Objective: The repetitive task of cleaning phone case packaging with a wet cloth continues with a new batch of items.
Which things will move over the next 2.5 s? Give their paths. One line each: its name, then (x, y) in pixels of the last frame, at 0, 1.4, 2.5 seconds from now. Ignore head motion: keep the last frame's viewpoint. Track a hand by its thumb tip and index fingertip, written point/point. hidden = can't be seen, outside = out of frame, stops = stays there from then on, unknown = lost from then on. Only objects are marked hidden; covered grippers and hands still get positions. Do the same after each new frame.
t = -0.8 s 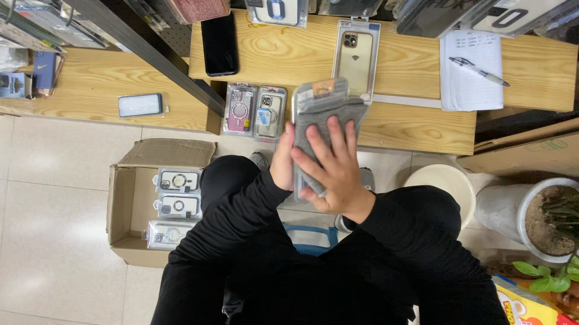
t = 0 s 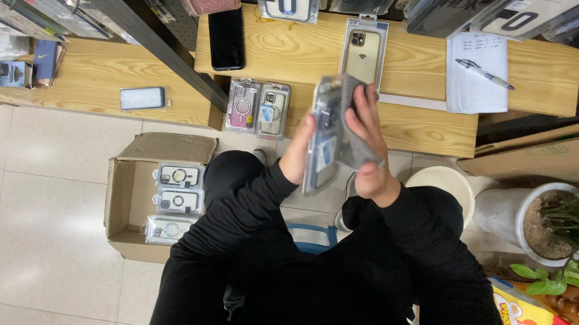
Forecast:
phone case in clear packaging: (323, 135) (325, 128) (298, 126)
gray cleaning cloth: (353, 131) (344, 133) (345, 142)
left hand: (314, 113)/(338, 97) (327, 123)/(326, 90) (294, 95)/(289, 78)
right hand: (370, 172)/(348, 112) (346, 168)/(349, 114) (388, 135)/(349, 117)

